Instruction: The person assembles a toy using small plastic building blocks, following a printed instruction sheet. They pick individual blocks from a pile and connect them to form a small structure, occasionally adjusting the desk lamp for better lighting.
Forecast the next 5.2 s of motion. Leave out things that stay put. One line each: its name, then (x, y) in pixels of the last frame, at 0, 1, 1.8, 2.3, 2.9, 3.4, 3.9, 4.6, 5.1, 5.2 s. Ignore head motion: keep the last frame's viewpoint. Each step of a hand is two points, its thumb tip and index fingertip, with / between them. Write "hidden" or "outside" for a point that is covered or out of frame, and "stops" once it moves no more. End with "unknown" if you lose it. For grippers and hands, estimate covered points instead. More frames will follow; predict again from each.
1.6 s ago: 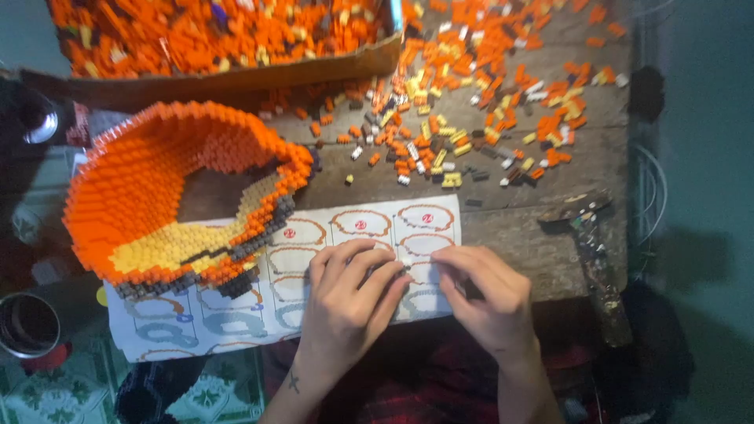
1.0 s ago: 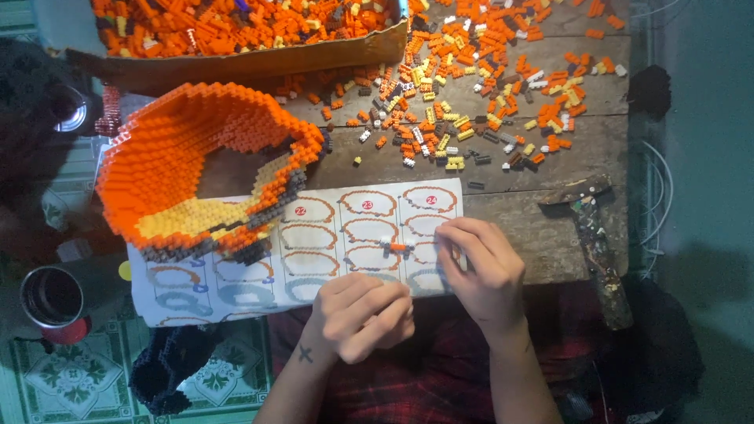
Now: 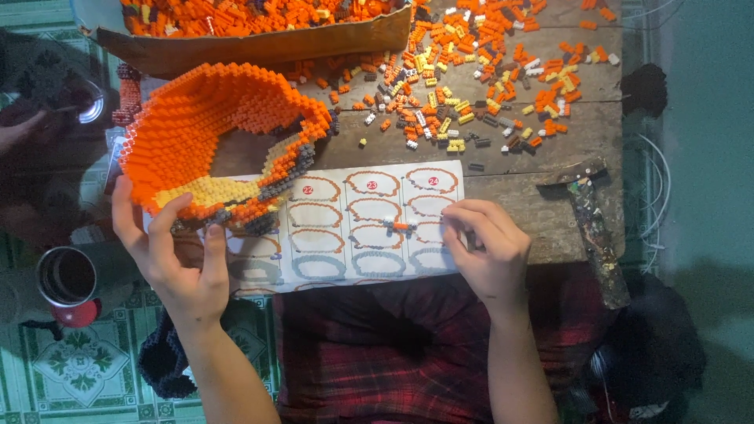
blue cardboard box of blocks: (259, 24) (259, 24) (259, 24) outside outside outside outside outside outside outside
left hand: (219, 221)/(192, 199) (217, 217)/(190, 202) outside outside outside outside outside outside unknown
right hand: (449, 228)/(448, 211) (457, 223)/(456, 209) (458, 222)/(457, 206) (421, 19)/outside outside outside outside outside outside outside

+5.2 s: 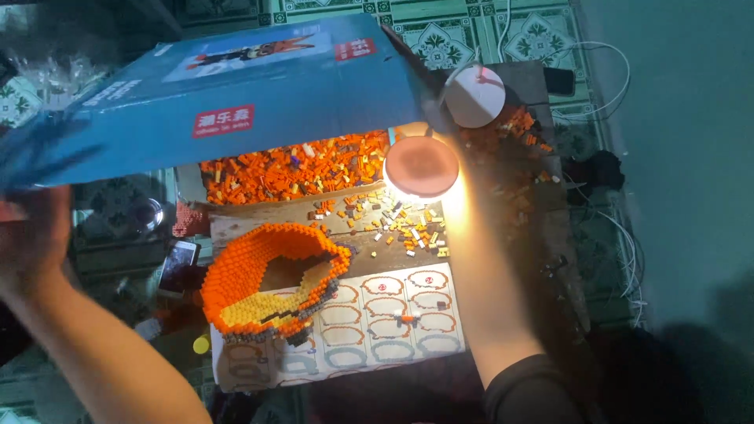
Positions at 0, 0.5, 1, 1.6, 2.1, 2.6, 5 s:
blue cardboard box of blocks: (265, 112) (276, 111) (274, 121) (292, 140) (306, 143) (306, 149) (267, 139)
pink and white desk lamp: (422, 165) (467, 145) (474, 123) (460, 71) (340, 35) (293, 59) (459, 119)
left hand: (62, 164)/(41, 138) (129, 171)/(151, 139) (153, 195)/(165, 163) (206, 259)/(236, 217) (218, 261)/(243, 221) (226, 264)/(249, 225) (114, 51)/(117, 43)
right hand: (413, 61)/(424, 82) (436, 94)/(436, 32) (478, 76)/(463, 15) (493, 40)/outside (471, 35)/outside (450, 57)/outside (477, 65)/(435, 33)

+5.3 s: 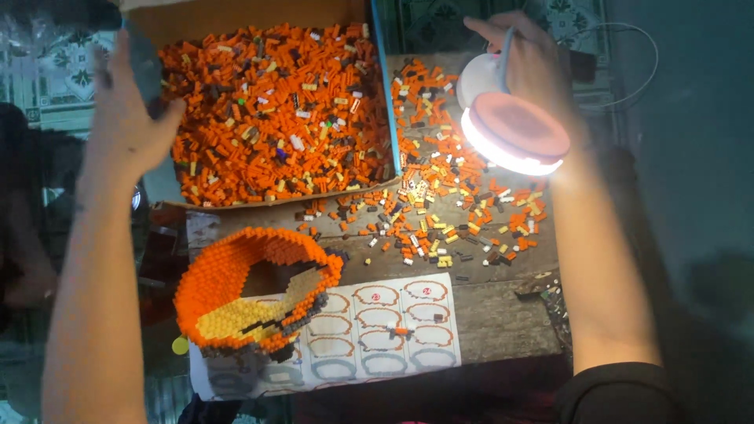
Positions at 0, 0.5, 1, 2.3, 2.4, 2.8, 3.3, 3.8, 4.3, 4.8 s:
blue cardboard box of blocks: (271, 106) (275, 105) (288, 188) stops
pink and white desk lamp: (514, 130) (520, 137) (513, 111) hidden hidden hidden hidden hidden hidden hidden
small orange, white and grey block cluster: (401, 332) (401, 332) (401, 332) (407, 342) (408, 343) (408, 343) (408, 342) (407, 340) (405, 344) (398, 348)
small brown block: (438, 318) (438, 318) (438, 318) (438, 318) (438, 318) (438, 318) (438, 318) (453, 314) (480, 307) (484, 306)
left hand: (181, 106)/(115, 31) (174, 91)/(118, 37) (174, 166)/(114, 101) (398, 351)/(402, 344) (399, 352)/(403, 344) (397, 347)/(401, 338) (397, 350)/(404, 338) (397, 351)/(404, 334) (394, 355)/(399, 336) (390, 354)/(391, 333)
right hand: (497, 58)/(469, 24) (495, 71)/(467, 41) (519, 119)/(542, 74) (478, 212)/(477, 210) (479, 213)/(477, 214) (483, 236)/(485, 231) (464, 343)/(461, 326) (454, 326)/(452, 312) (483, 316)/(481, 305) (486, 315)/(485, 304)

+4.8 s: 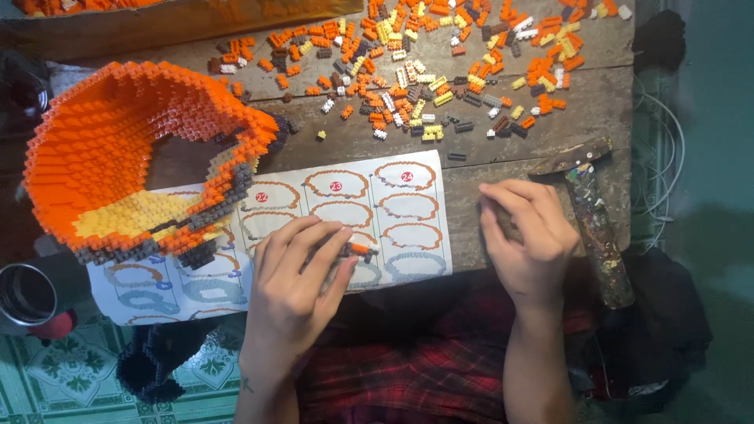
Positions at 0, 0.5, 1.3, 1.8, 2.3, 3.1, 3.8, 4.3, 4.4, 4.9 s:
small orange, white and grey block cluster: (360, 251) (360, 252) (361, 259) (398, 249) (397, 226) (387, 215) (406, 222) stops
left hand: (350, 260)/(348, 230) (348, 264)/(344, 226) (352, 259)/(352, 252) (390, 267)/(402, 260) (398, 230)/(397, 213) (397, 223)/(390, 206) (403, 219)/(400, 211) stops
right hand: (485, 205)/(485, 187) (488, 201)/(489, 182) (488, 192)/(476, 182) (409, 246)/(403, 247) (404, 229)/(404, 225) (432, 212)/(436, 174) (407, 220)/(401, 220) stops

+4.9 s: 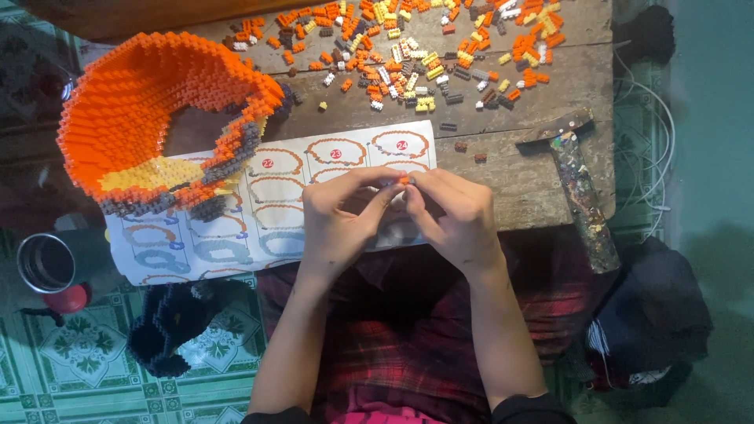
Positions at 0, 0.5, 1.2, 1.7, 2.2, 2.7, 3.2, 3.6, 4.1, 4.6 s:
small orange, white and grey block cluster: (403, 180) (387, 167) (404, 176) (400, 179) (394, 171) (402, 184) (404, 186) (405, 182) (407, 182) (420, 166)
left hand: (403, 183)/(401, 171) (388, 168)/(390, 153) (396, 180)/(402, 166) (392, 177)/(400, 166) (391, 177)/(398, 163) (398, 188)/(400, 178) (397, 189)/(403, 178) (403, 188)/(405, 175) (403, 188)/(404, 182) (361, 166)/(367, 151)
right hand: (401, 181)/(398, 182) (422, 168)/(424, 124) (401, 178)/(399, 168) (409, 182)/(401, 177) (430, 169)/(420, 164) (400, 183)/(403, 178) (400, 186)/(402, 182) (406, 182)/(406, 175) (413, 178)/(411, 175) (420, 169)/(420, 160)

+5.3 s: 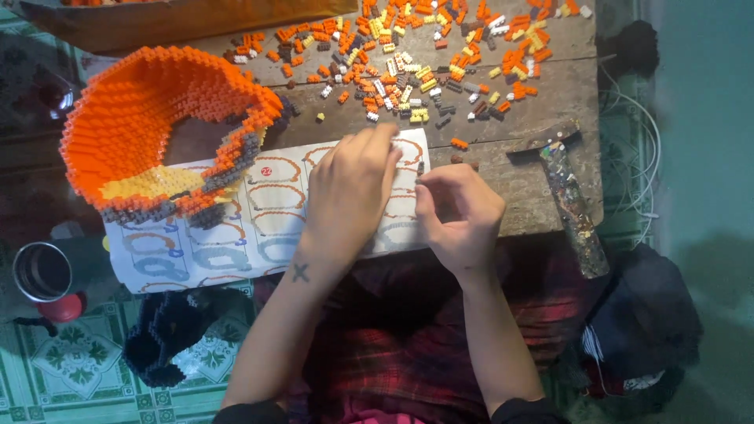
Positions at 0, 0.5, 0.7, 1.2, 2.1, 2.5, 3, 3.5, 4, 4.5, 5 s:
small orange block: hidden hidden hidden hidden (365, 199) (386, 213) (386, 218) (386, 224) stops
left hand: (397, 152)/(394, 132) (382, 80)/(382, 83) (388, 78)/(385, 81) (380, 90)/(370, 86) (376, 204)/(372, 189) (383, 219)/(387, 209) (381, 233)/(384, 224) (380, 227)/(382, 225) stops
right hand: (415, 183)/(421, 179) (464, 166)/(457, 141) (441, 102)/(433, 83) (407, 61)/(409, 55) (407, 200)/(396, 198) (415, 208)/(406, 212) (416, 208)/(407, 216) (395, 217)/(390, 227) (395, 216)/(390, 226) (389, 223)/(384, 224) (425, 182)/(420, 175)

